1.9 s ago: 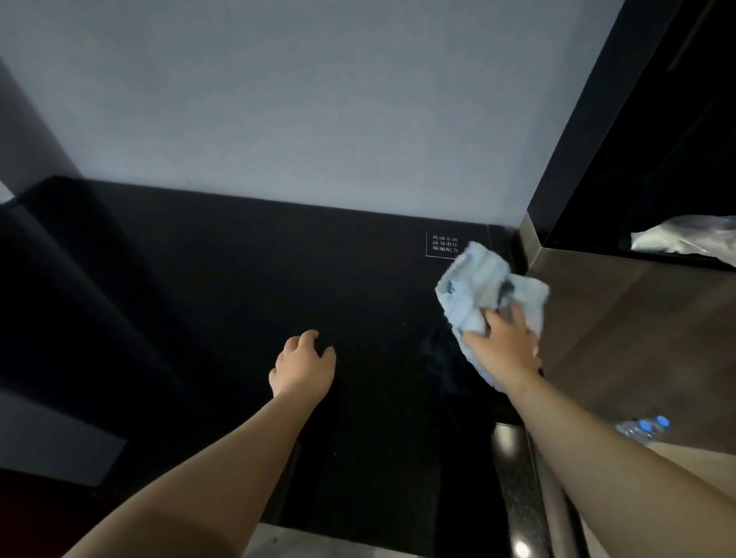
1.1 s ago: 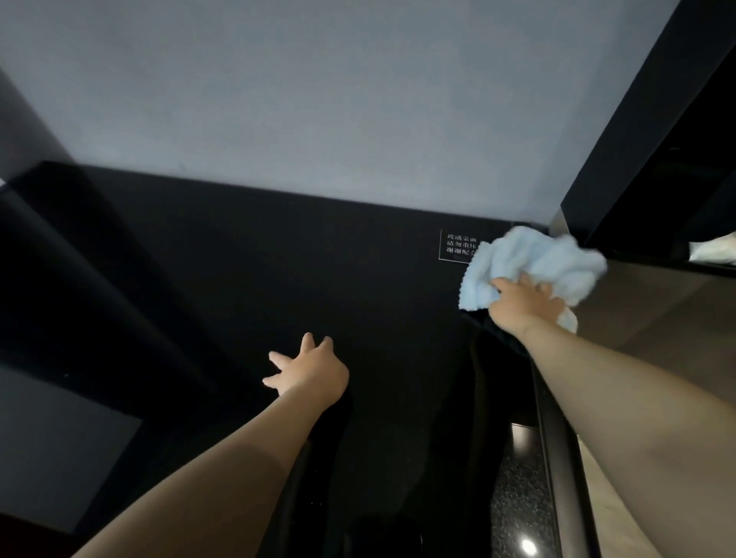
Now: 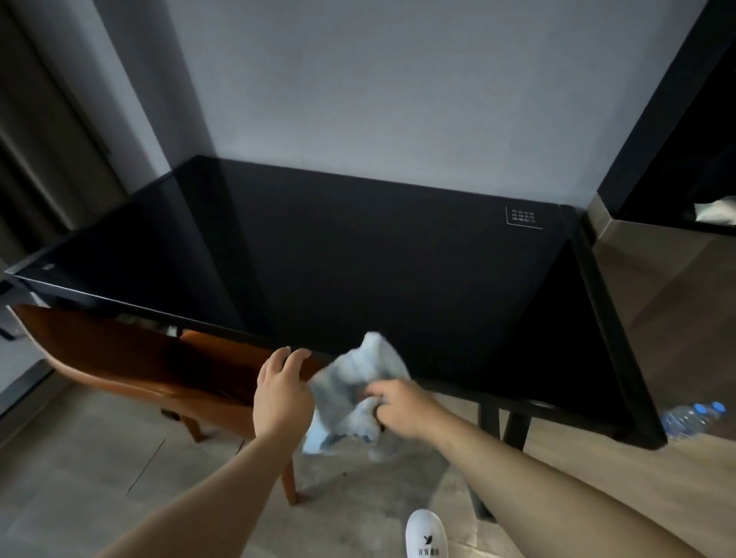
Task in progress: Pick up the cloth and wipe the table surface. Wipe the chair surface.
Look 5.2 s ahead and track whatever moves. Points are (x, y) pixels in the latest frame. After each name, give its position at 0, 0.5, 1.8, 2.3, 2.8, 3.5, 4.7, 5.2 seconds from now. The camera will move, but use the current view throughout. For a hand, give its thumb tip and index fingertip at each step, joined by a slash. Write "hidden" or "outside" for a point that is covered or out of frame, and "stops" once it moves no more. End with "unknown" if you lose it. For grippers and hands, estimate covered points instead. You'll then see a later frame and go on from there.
light blue cloth: (354, 394) (354, 418) (362, 259) (178, 323) (165, 296) (237, 215) (346, 331) (349, 448)
left hand: (292, 379)/(303, 344) (271, 385)/(283, 354) (197, 296)/(187, 285) (150, 277)/(150, 273) (143, 263)/(143, 257) (147, 270)/(122, 257) (277, 341)/(270, 326) (273, 402)/(272, 375)
right hand: (368, 405)/(356, 408) (380, 370)/(387, 363) (340, 264)/(362, 244) (179, 312)/(167, 303) (170, 279)/(160, 269) (220, 221)/(234, 201) (352, 406)/(340, 366) (356, 432)/(353, 416)

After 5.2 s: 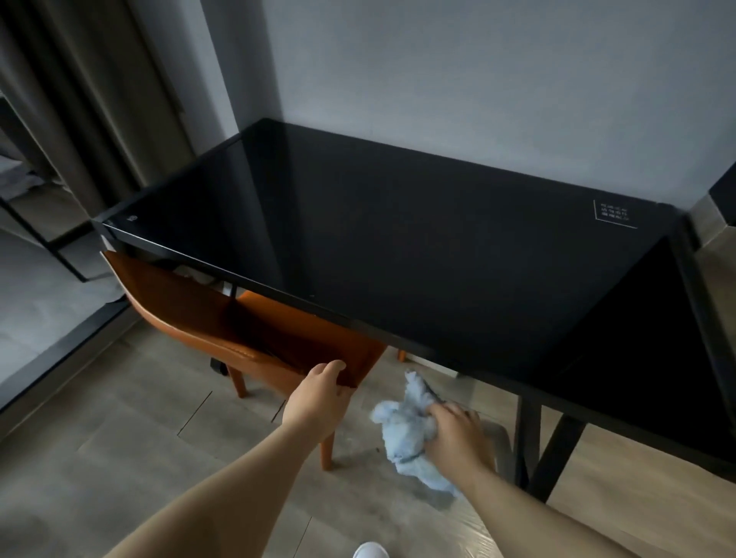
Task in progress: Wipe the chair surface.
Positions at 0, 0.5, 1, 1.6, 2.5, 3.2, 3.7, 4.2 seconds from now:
light blue cloth: (416, 435) (375, 382) (273, 334) (223, 350) (219, 341) (181, 377) (49, 518) outside
orange chair: (262, 339) (262, 339) (262, 339) (262, 339) (266, 327) (259, 336) (218, 383) (188, 428)
left hand: (345, 378)/(342, 351) (320, 344)/(328, 320) (191, 351)/(196, 328) (134, 359)/(134, 310) (174, 318)/(187, 308) (121, 334)/(132, 341) (5, 448)/(19, 451) outside
right hand: (425, 420)/(421, 403) (386, 350)/(385, 351) (279, 320)/(286, 313) (202, 359)/(221, 324) (209, 337)/(212, 328) (172, 369)/(181, 364) (63, 494)/(43, 504) outside

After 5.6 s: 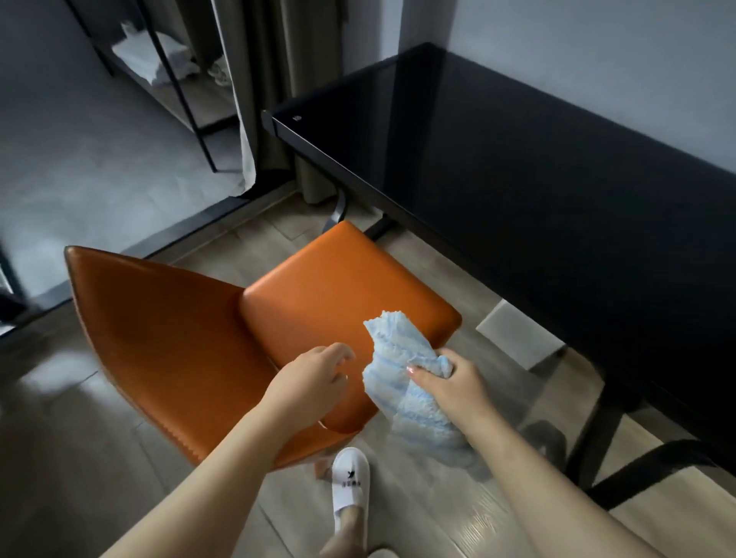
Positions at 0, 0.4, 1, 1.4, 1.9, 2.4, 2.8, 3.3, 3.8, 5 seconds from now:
light blue cloth: (408, 382) (382, 318) (361, 311) (349, 286) (314, 263) (317, 267) (307, 231) (299, 261) (346, 244) (297, 286)
left hand: (341, 367)/(354, 348) (329, 325)/(337, 313) (303, 338)/(297, 315) (287, 319)/(273, 298) (278, 300)/(262, 283) (287, 269)/(273, 257) (309, 254)/(290, 214) (289, 244)/(303, 245) (281, 259)/(273, 256) (249, 299)/(246, 292)
right hand: (407, 368)/(414, 371) (379, 310)/(386, 308) (341, 327)/(337, 288) (350, 296)/(341, 285) (307, 269)/(314, 234) (326, 247)/(331, 246) (295, 210)/(291, 219) (294, 255)/(301, 234) (341, 238)/(346, 212) (264, 288)/(265, 270)

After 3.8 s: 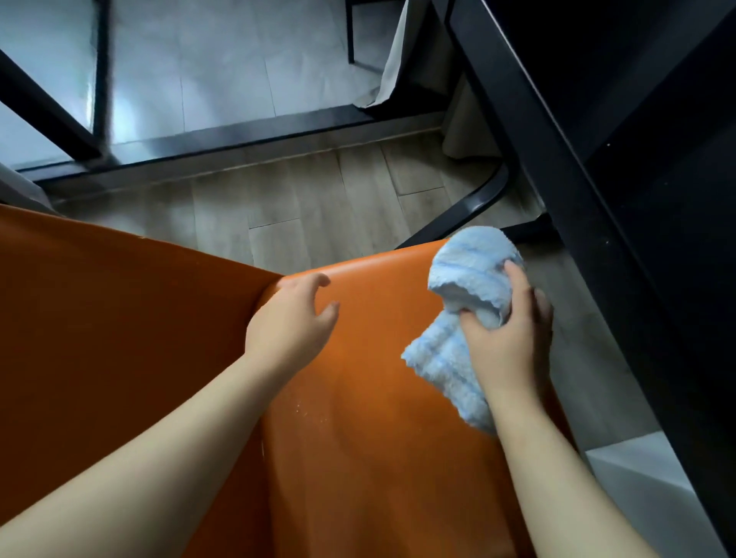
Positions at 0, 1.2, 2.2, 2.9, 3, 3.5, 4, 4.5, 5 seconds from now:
light blue cloth: (469, 322) (353, 320) (449, 280) (468, 273) (482, 286) (429, 280) (341, 322) (323, 337) (343, 353)
left hand: (334, 293)/(327, 273) (272, 309)/(277, 289) (282, 344)/(279, 290) (285, 347)/(280, 289) (289, 346)/(280, 289) (288, 344)/(280, 288) (280, 336)/(288, 293) (227, 354)/(217, 312) (237, 357)/(235, 314)
right hand: (465, 305)/(505, 258) (303, 300)/(321, 266) (409, 244)/(415, 229) (427, 243)/(432, 230) (450, 247)/(460, 237) (391, 259)/(382, 240) (302, 320)/(280, 291) (281, 331)/(265, 300) (300, 344)/(285, 314)

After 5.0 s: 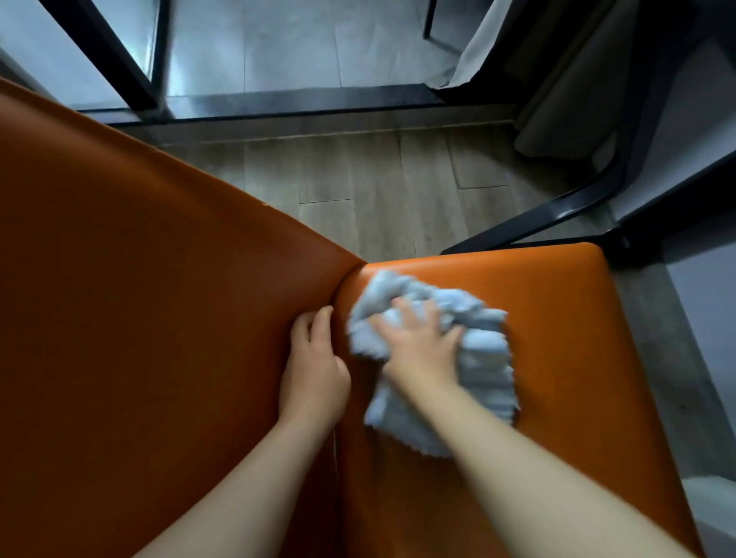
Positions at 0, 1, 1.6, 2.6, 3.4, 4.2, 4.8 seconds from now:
light blue cloth: (435, 359) (620, 393) (634, 406) (476, 402) (448, 412) (591, 427) (577, 445)
left hand: (327, 349)/(325, 300) (391, 389)/(376, 320) (354, 379)/(377, 318) (342, 425)/(328, 372) (341, 436)/(329, 390) (356, 442)/(337, 390) (398, 460)/(345, 396)
right hand: (387, 342)/(371, 306) (611, 342)/(621, 319) (605, 359)/(605, 331) (427, 397)/(400, 359) (408, 411)/(380, 366) (538, 383)/(540, 345) (529, 404)/(524, 366)

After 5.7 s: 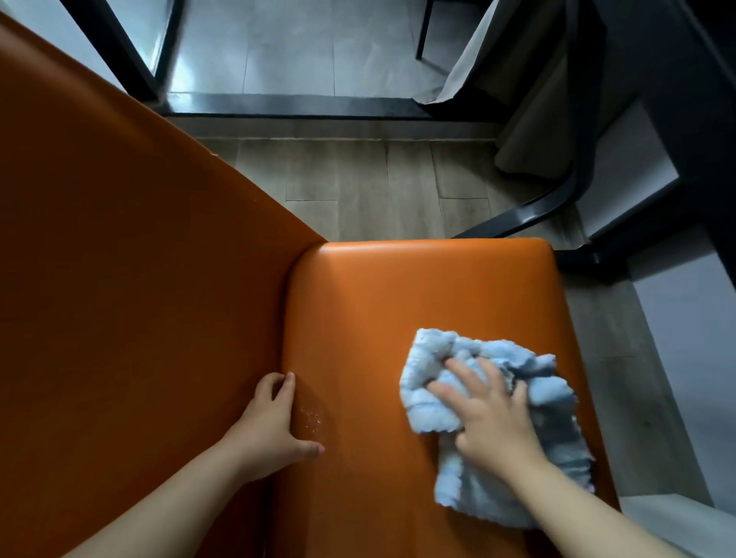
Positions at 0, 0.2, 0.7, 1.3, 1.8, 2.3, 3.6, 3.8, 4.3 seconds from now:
light blue cloth: (497, 423) (519, 422) (473, 450) (415, 402) (381, 436) (398, 463) (447, 384) (413, 462) (400, 470)
left hand: (330, 437)/(290, 360) (331, 439)/(287, 359) (329, 440)/(287, 359) (263, 406)/(264, 353) (231, 387)/(240, 331) (252, 379)/(259, 333) (295, 379)/(309, 328) (287, 383)/(307, 333) (291, 387)/(309, 333)
right hand: (456, 442)/(432, 386) (480, 380)/(484, 344) (430, 476)/(413, 406) (371, 409)/(346, 368) (331, 478)/(317, 465) (329, 473)/(329, 472) (406, 370)/(389, 333) (378, 474)/(360, 430) (364, 489)/(339, 448)

